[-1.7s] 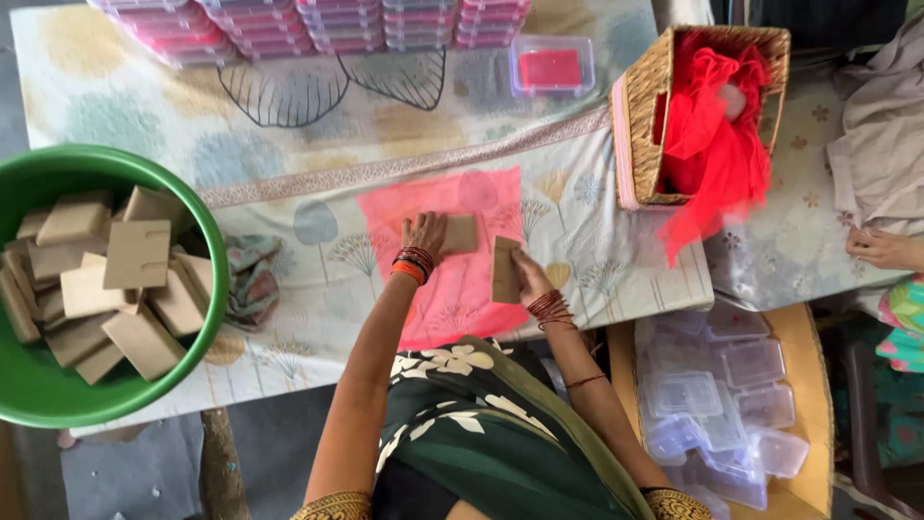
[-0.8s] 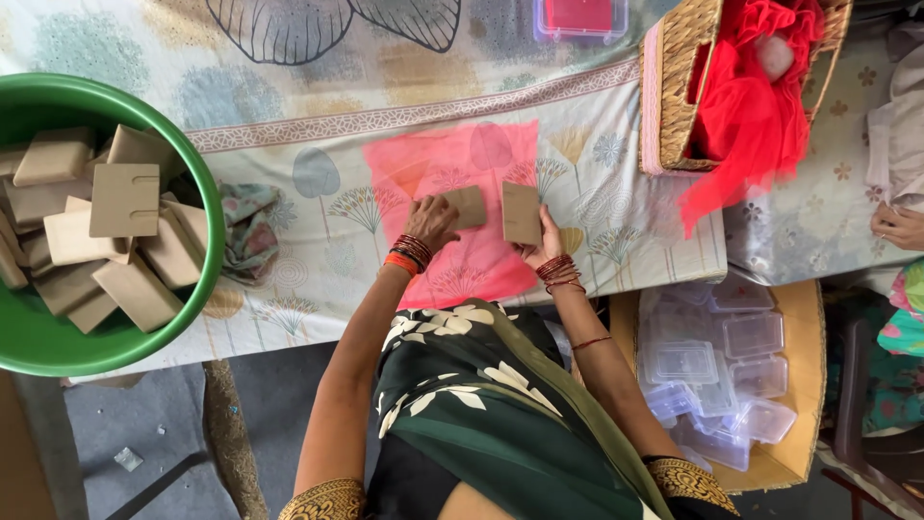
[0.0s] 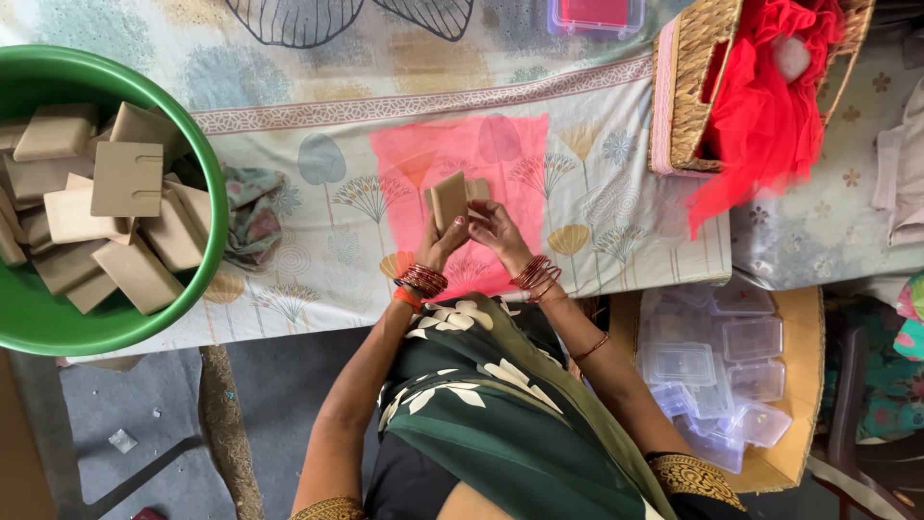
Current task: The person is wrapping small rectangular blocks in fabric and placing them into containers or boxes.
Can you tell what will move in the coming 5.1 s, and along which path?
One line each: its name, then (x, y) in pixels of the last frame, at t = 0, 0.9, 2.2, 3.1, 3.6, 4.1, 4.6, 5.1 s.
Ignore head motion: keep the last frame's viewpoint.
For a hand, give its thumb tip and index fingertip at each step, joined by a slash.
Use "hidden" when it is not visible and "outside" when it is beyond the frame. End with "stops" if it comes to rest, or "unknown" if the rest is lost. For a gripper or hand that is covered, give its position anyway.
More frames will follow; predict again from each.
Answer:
tan rectangular block: (449, 201) (450, 202) (470, 186) (469, 184) (469, 181) (468, 165) stops
sheer red fabric piece: (461, 207) (461, 207) (461, 207) (461, 207) (461, 207) (465, 220) (467, 225) (463, 213)
left hand: (458, 219)/(451, 202) (431, 244)/(416, 199) (450, 229)/(458, 178) (448, 231)/(452, 182) (444, 229)/(453, 182) (426, 170)/(410, 129) (416, 156)/(413, 148) (414, 136)/(411, 131)
right hand: (477, 225)/(474, 203) (477, 228)/(455, 182) (483, 225)/(471, 177) (493, 229)/(481, 175) (493, 225)/(481, 175) (501, 156)/(503, 118) (509, 149)/(510, 140) (518, 127)/(516, 119)

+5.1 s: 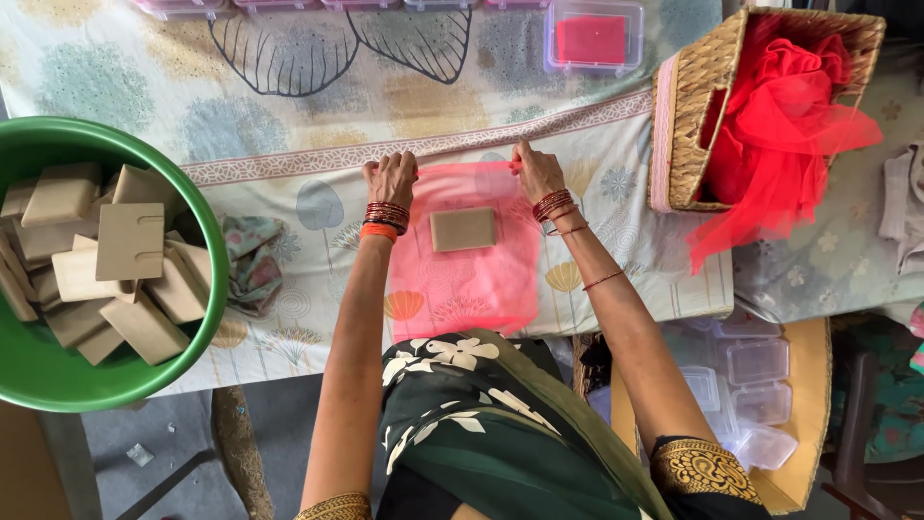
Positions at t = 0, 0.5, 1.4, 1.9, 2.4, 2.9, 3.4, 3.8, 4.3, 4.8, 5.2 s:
tan rectangular block: (463, 228) (463, 228) (463, 228) (467, 234) (466, 252) (472, 272) (473, 266) (473, 264) (464, 263) stops
sheer red fabric piece: (463, 248) (464, 258) (463, 262) (464, 259) (465, 272) (469, 280) (472, 279) (474, 283) (465, 281) (469, 289) (471, 288)
left hand: (413, 171)/(410, 167) (409, 242)/(416, 242) (441, 237)/(438, 198) (450, 247)/(449, 197) (454, 248)/(450, 226) (453, 273)/(456, 257) (459, 294)/(459, 267) (458, 275)/(452, 264) (447, 346)/(450, 342) (442, 298)/(445, 286) (484, 343)/(486, 336)
right hand: (520, 161)/(518, 154) (519, 232)/(524, 229) (488, 234)/(490, 198) (481, 242)/(472, 197) (483, 249)/(473, 225) (489, 274)/(478, 266) (497, 298)/(493, 287) (529, 344)/(529, 337) (708, 203)/(715, 187) (482, 281)/(469, 244) (480, 277)/(469, 242)

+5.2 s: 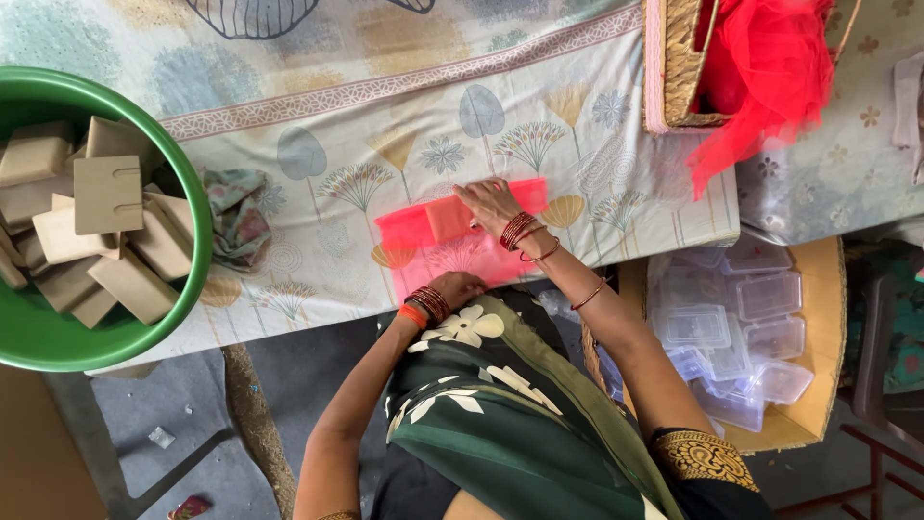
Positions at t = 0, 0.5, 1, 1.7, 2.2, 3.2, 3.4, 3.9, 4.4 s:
sheer red fabric piece: (461, 234) (460, 244) (463, 255) (463, 260) (456, 196) (456, 222) (459, 220) (474, 245) (473, 192)
left hand: (478, 290)/(481, 284) (482, 305)/(489, 301) (454, 268)/(458, 254) (448, 277)/(440, 246) (438, 205)/(433, 182) (441, 253)/(429, 216) (452, 239)/(442, 195) (431, 254)/(443, 240) (439, 208)/(466, 191)
right hand: (470, 223)/(455, 187) (479, 216)/(459, 207) (472, 282)/(466, 254) (479, 273)/(480, 241) (468, 208)/(475, 170) (469, 237)/(470, 198) (474, 236)/(470, 194) (512, 250)/(498, 232) (517, 174)/(496, 159)

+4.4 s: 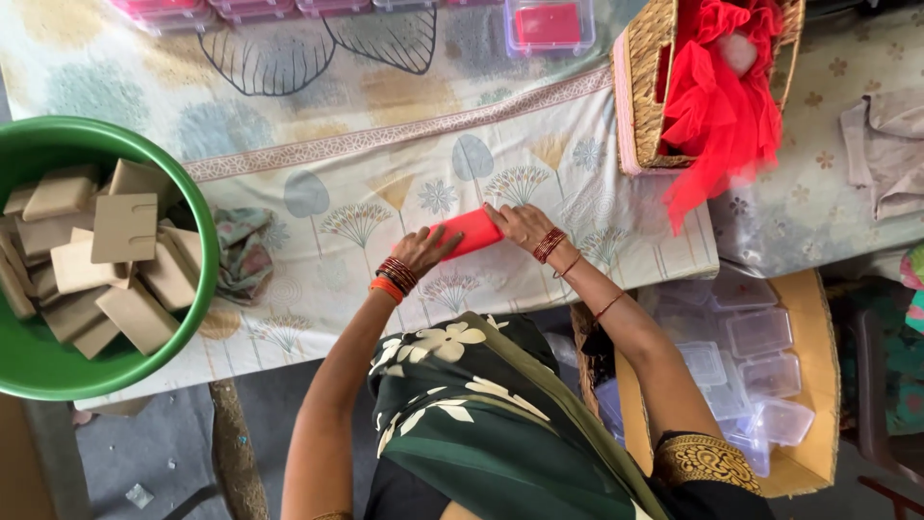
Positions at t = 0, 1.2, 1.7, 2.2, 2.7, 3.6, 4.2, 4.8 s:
left hand: (435, 247)/(460, 231) (423, 249)/(431, 246) (438, 236)/(440, 237) (459, 232)/(458, 233) (467, 229)/(468, 228) (471, 257)/(464, 214) (470, 253)/(468, 209) (463, 249)/(447, 193)
right hand: (507, 216)/(487, 202) (467, 245)/(459, 229) (452, 243)/(452, 238) (455, 233)/(455, 223) (450, 246)/(459, 220) (468, 228)/(470, 224) (441, 271)/(434, 241) (487, 269)/(491, 247)

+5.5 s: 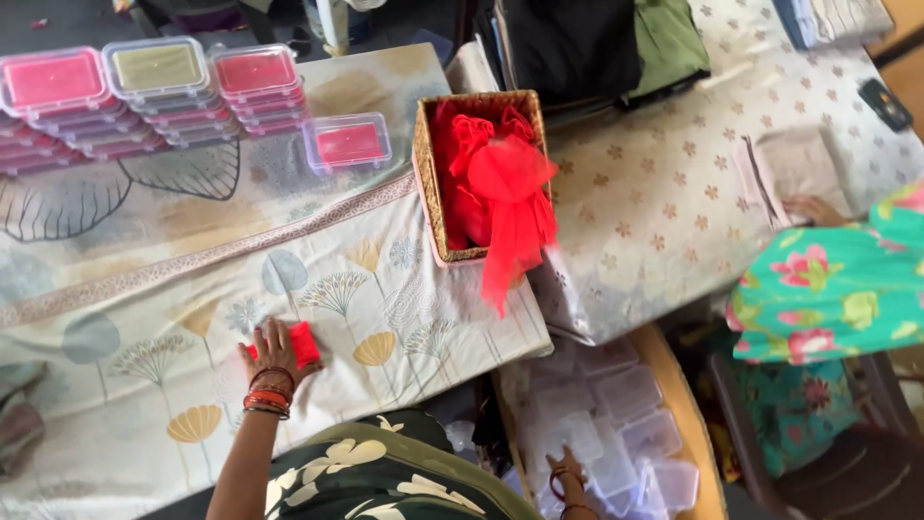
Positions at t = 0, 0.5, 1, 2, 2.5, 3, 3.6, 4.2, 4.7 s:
sheer red fabric piece: (294, 347) (289, 361) (276, 327) (144, 422) (178, 407) (156, 400) (194, 373) (259, 354) (289, 330)
clear plastic lidded box: hidden hidden hidden (311, 316) (305, 323) (307, 327) (294, 326) (270, 316) (265, 315)
left hand: (323, 367)/(280, 320) (323, 380)/(279, 333) (301, 344)/(259, 314) (134, 405)/(158, 390) (169, 392)/(192, 379) (125, 397)/(169, 357) (173, 372)/(177, 362) (245, 363)/(251, 336) (311, 335)/(311, 330)
right hand: (544, 455)/(571, 439) (563, 490)/(562, 477) (565, 447)/(595, 458) (336, 295)/(351, 289) (325, 324)/(348, 293) (350, 329)/(325, 318) (308, 363)/(309, 355) (297, 320)/(301, 312) (299, 318)/(300, 309)

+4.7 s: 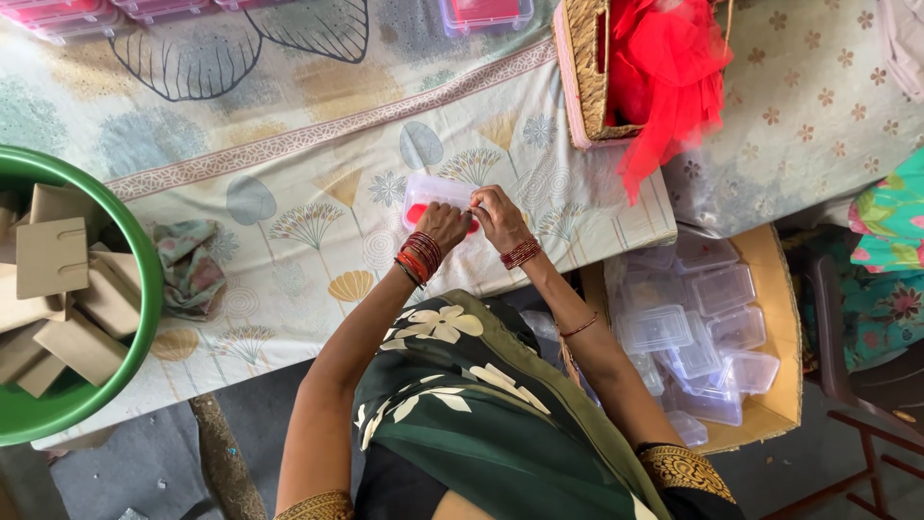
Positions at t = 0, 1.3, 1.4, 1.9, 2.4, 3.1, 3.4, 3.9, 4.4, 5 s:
sheer red fabric piece: (437, 218) (441, 225) (441, 225) (441, 225) (439, 224) (444, 226) (414, 175) outside outside outside
clear plastic lidded box: (440, 204) (442, 225) (441, 226) (441, 225) (439, 224) (444, 227) (414, 177) outside outside outside
left hand: (461, 224)/(461, 219) (384, 254)/(388, 243) (394, 248)/(392, 234) (421, 240)/(402, 230) (420, 240)/(399, 239) (418, 238)/(408, 230) (391, 198)/(382, 195) outside outside outside
right hand: (472, 207)/(475, 199) (463, 265)/(465, 258) (464, 269)/(464, 259) (463, 259)/(463, 238) (458, 253)/(461, 242) (471, 260)/(483, 234) (517, 195)/(533, 171) (514, 188)/(532, 159) unknown

